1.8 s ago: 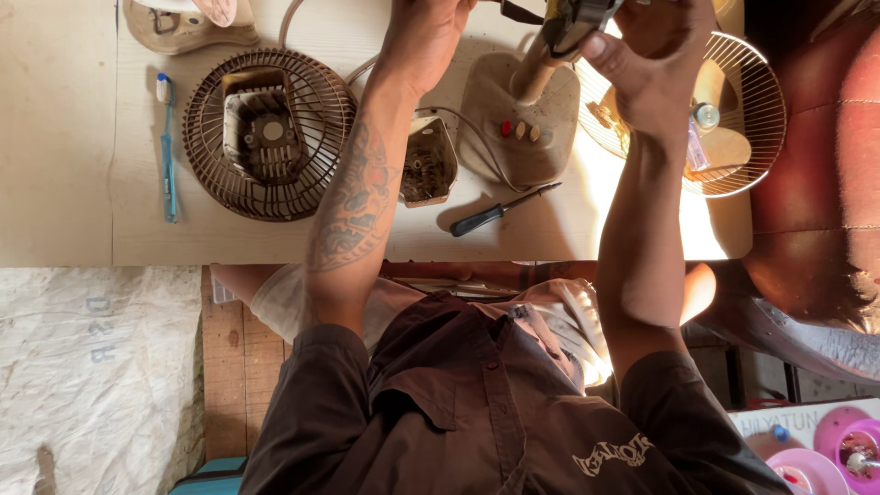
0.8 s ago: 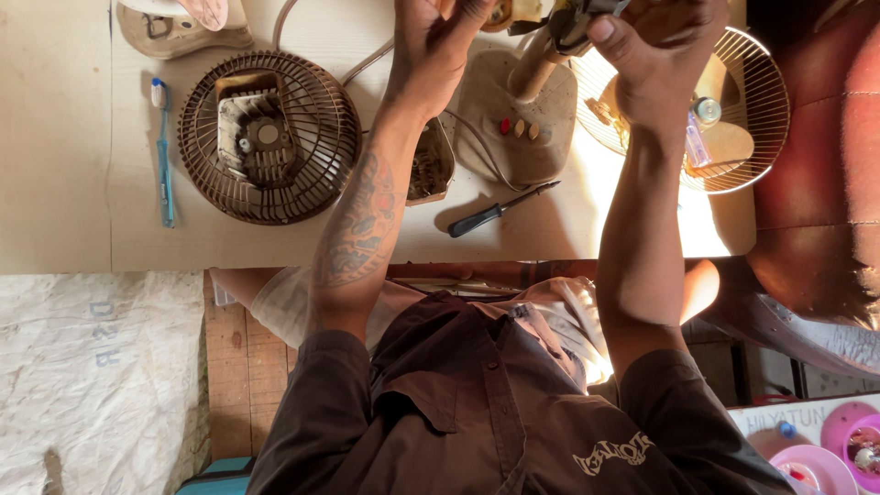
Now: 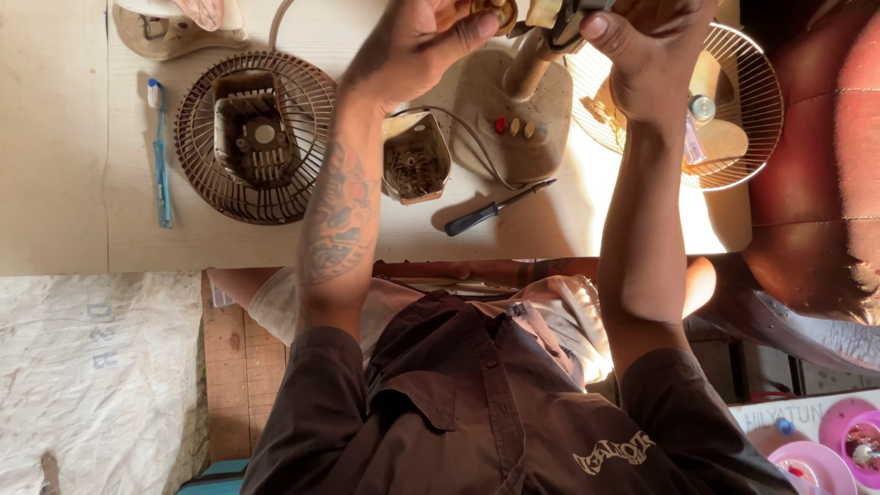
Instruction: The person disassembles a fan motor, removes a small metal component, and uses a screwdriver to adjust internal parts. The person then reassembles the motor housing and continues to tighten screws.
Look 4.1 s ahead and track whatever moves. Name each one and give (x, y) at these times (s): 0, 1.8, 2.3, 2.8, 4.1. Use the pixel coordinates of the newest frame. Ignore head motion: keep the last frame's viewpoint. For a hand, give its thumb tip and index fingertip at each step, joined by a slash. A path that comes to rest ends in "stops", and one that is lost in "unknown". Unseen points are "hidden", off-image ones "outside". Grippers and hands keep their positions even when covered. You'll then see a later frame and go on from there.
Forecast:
gearbox assembly with gray cover: (525, 14) (493, 14) (500, 17) (507, 19) (515, 15)
left hand: (489, 25)/(499, 3) (470, 12)/(480, 2) unknown

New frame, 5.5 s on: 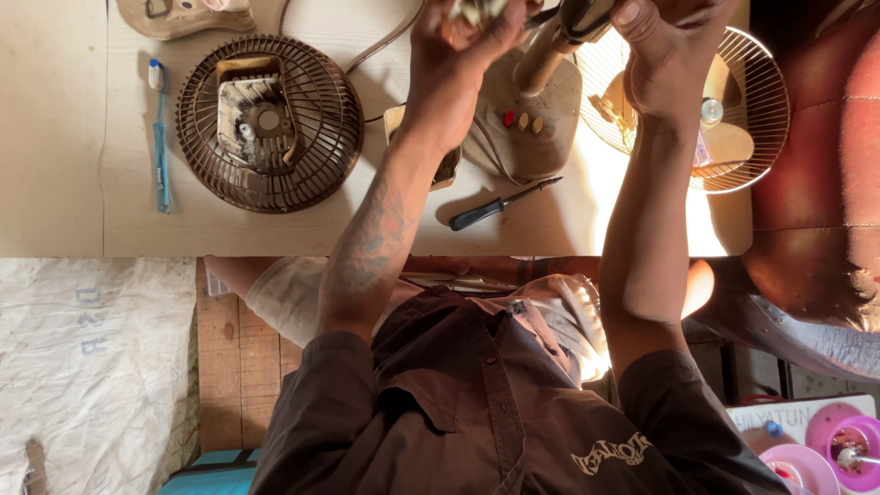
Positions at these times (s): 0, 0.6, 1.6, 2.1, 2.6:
gearbox assembly with gray cover: (478, 11) (588, 100) (643, 77) (638, 85) (622, 86)
left hand: (521, 12)/outside (582, 116)/(573, 111) (600, 68)/outside unknown
right hand: (625, 6)/outside outside (615, 127)/(659, 40) (610, 120)/(657, 49) (588, 127)/(635, 61)

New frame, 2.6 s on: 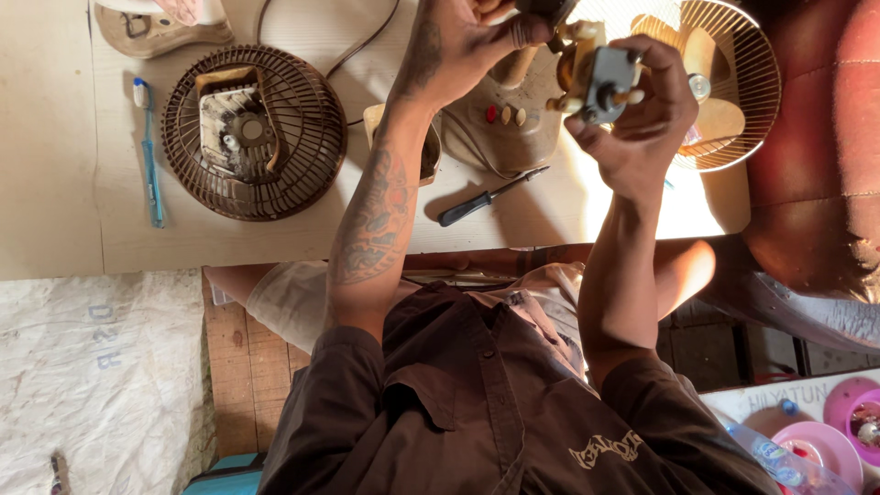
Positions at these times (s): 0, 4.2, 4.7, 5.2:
gearbox assembly with gray cover: (600, 77) (453, 8) (476, 4) (468, 8)
left hand: (544, 30)/outside outside outside (519, 26)/outside
right hand: (569, 119)/(610, 51) outside outside (554, 17)/outside

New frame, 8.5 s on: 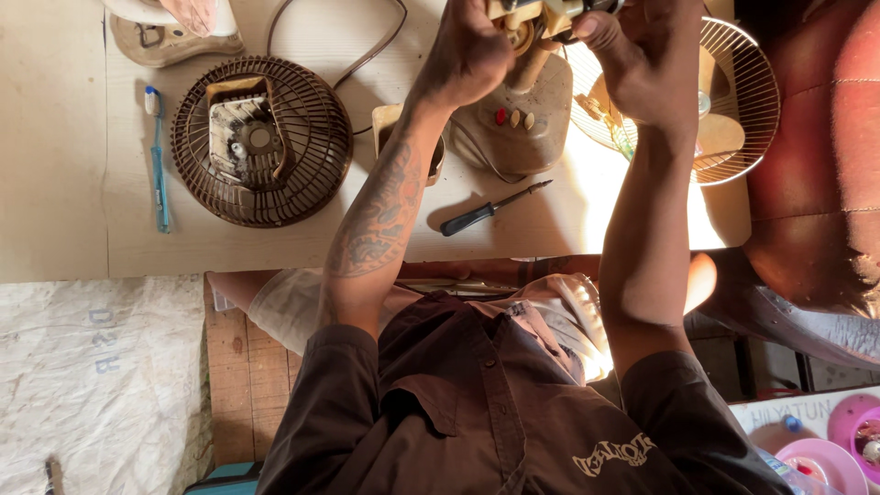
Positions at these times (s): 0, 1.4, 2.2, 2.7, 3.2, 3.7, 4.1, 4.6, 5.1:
gearbox assembly with gray cover: hidden (537, 1) outside outside (539, 11) (498, 40) stops
dark fan motor: (591, 11) (596, 4) outside (613, 1) (611, 5) (569, 17) stops
right hand: (581, 25)/outside (547, 42)/outside (546, 36)/outside (545, 39)/outside (544, 35)/outside (571, 102)/(686, 47) (495, 163)/(497, 151) (418, 160)/(414, 151) (420, 154)/(424, 144)

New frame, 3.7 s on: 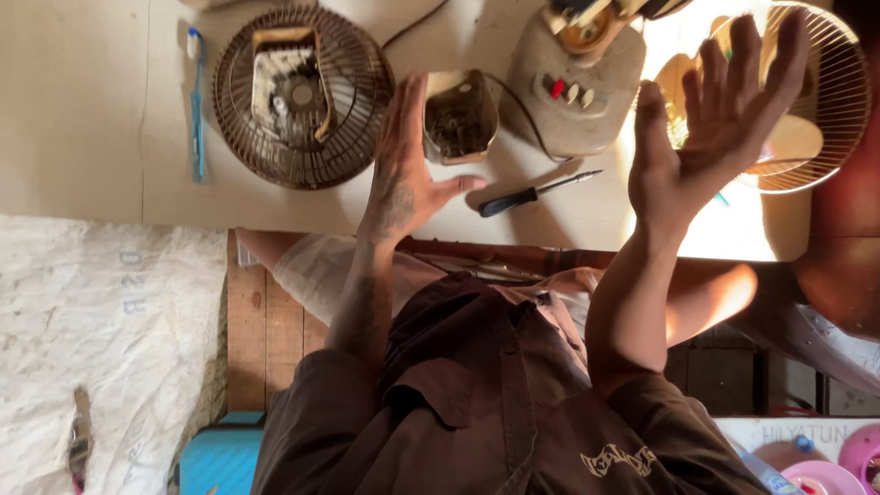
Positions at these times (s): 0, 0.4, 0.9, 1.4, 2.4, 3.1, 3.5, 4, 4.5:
beige vented motor cover: (459, 117) (461, 123) (457, 137) (459, 131) (452, 104) stops
left hand: (485, 185)/(417, 79) (480, 186)/(421, 81) (489, 186)/(437, 87) (497, 177)/(438, 78) (485, 144)/(421, 53) (485, 144)/(420, 55) (483, 147)/(423, 57) stops
right hand: (638, 97)/(778, 51) (541, 153)/(545, 140) (457, 139)/(455, 130) (460, 134)/(466, 123) (486, 120)/(472, 119) (482, 100)/(488, 110) (470, 113)/(471, 119) (470, 110)/(471, 114) (468, 104)/(468, 109)

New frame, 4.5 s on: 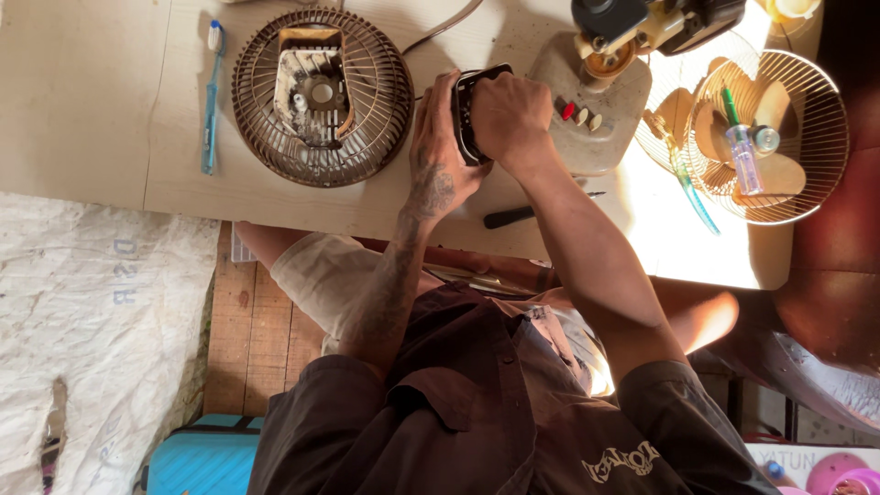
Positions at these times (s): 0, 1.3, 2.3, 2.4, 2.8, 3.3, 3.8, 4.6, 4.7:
gearbox assembly with gray cover: (616, 28) (616, 28) (616, 28) (616, 28) (616, 28) (616, 28) (608, 13) outside outside
dark fan motor: (701, 22) (701, 22) (701, 22) (701, 22) (701, 22) (701, 22) outside outside outside
beige vented motor cover: (477, 113) (476, 130) (557, 104) stops
small metal screw: hidden hidden (580, 137) (586, 136) (652, 97) (766, 29) (745, 29) (719, 6) (720, 6)
left hand: (501, 155)/(453, 60) (502, 161)/(453, 63) (564, 169)/(559, 127) (575, 164)/(573, 129) (547, 140)/(557, 120) (621, 113)/outside (654, 85)/outside (641, 73)/outside (641, 72)/outside
right hand: (490, 111)/(489, 115) (485, 144)/(480, 132) (588, 165)/(600, 128) (599, 165)/(609, 128) (686, 169)/(674, 126) (775, 47)/(771, 31) (774, 36)/(754, 13) (731, 16)/(728, 10) (728, 18)/(724, 8)

